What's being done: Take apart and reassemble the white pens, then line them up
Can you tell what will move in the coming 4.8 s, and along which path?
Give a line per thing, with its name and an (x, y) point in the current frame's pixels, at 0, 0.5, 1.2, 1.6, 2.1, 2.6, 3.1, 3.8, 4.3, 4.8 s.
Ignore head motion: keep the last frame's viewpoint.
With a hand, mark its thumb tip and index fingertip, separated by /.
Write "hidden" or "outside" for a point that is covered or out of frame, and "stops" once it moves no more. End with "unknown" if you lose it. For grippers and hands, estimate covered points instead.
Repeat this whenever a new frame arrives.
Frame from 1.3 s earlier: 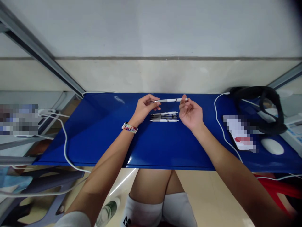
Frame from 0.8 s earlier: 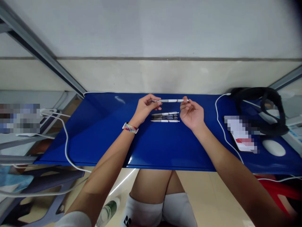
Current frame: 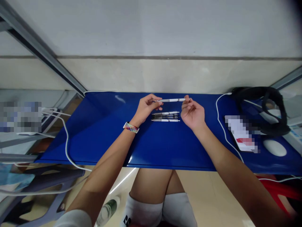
white pen with grey grip: (171, 100) (171, 100) (171, 100) (172, 100) (171, 100) (166, 107) (166, 110) stops
left hand: (163, 102)/(161, 100) (163, 102)/(160, 100) (163, 102)/(160, 101) (163, 103)/(160, 101) (162, 103)/(159, 101) (161, 108)/(162, 108) (160, 112)/(162, 112) (162, 107)/(164, 108) (164, 104)/(165, 108) (160, 102)/(162, 107)
right hand: (188, 100)/(188, 95) (188, 99)/(187, 95) (188, 100)/(188, 96) (189, 98)/(187, 93) (191, 94)/(184, 94) (175, 107)/(171, 105) (174, 109)/(170, 109) (174, 109)/(171, 111) (173, 106)/(169, 104) (174, 107)/(169, 107)

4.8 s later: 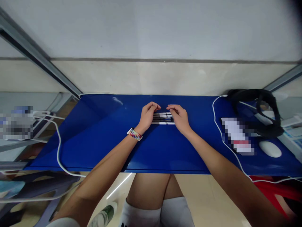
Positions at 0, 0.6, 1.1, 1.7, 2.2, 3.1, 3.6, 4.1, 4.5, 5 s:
white pen with grey grip: (163, 124) (162, 123) (162, 128) (168, 111) (166, 106) (167, 104) (168, 106) (166, 103) (167, 103) (166, 101)
left hand: (157, 105)/(159, 109) (151, 104)/(153, 107) (151, 104)/(154, 107) (162, 108)/(163, 110) (157, 103)/(157, 110) (156, 102)/(155, 110) (160, 106)/(156, 95) (157, 105)/(155, 100) (153, 99)/(152, 108) (151, 101)/(150, 101)
right hand: (171, 109)/(167, 109) (166, 124)/(161, 129) (163, 129)/(162, 128) (170, 113)/(171, 111) (175, 106)/(175, 105) (177, 105)/(176, 102) (177, 105)/(176, 103) (177, 105)/(177, 103) (178, 104)/(178, 102) (181, 102)/(181, 99)

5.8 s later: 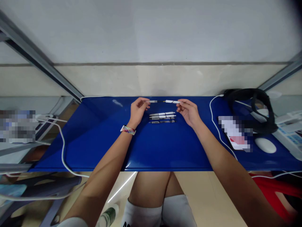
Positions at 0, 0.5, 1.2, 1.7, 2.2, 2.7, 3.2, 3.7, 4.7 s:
left hand: (149, 102)/(150, 101) (150, 103)/(149, 101) (149, 106)/(150, 102) (150, 105)/(149, 101) (156, 105)/(156, 105) (155, 102)/(152, 108) (153, 105)/(154, 100) (150, 101)/(153, 100) (154, 103)/(156, 104)
right hand: (179, 103)/(179, 102) (182, 103)/(182, 101) (182, 103)/(182, 100) (182, 103)/(182, 101) (176, 104)/(176, 102) (174, 105)/(174, 103) stops

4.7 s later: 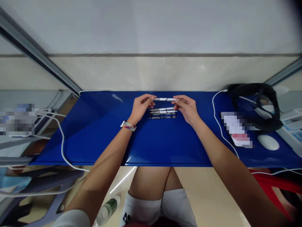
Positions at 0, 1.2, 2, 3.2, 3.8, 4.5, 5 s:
white pen with grey grip: (164, 99) (169, 97) (171, 92) (166, 98) (166, 98) (167, 98) (168, 98)
left hand: (155, 98)/(157, 98) (158, 98)/(159, 96) (158, 99)/(156, 96) (159, 99)/(157, 100) stops
right hand: (174, 101)/(174, 98) (183, 93)/(175, 95) (183, 101)/(184, 103) (181, 96)/(176, 94) (182, 98)/(178, 93) (183, 96)/(179, 94) (184, 96)/(179, 93)

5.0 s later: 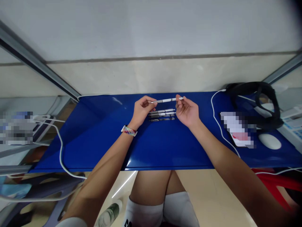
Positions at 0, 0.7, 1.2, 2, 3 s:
white pen with grey grip: (167, 100) (166, 101) (163, 102) (163, 109) (163, 110)
left hand: (158, 103)/(156, 103) (158, 104)/(155, 104) (156, 104)/(153, 103) (155, 110)/(158, 108) (155, 103)/(158, 106)
right hand: (182, 97)/(177, 95) (181, 97)/(177, 95) (171, 103)/(171, 100) (170, 107)/(166, 108) (172, 105)/(168, 102)

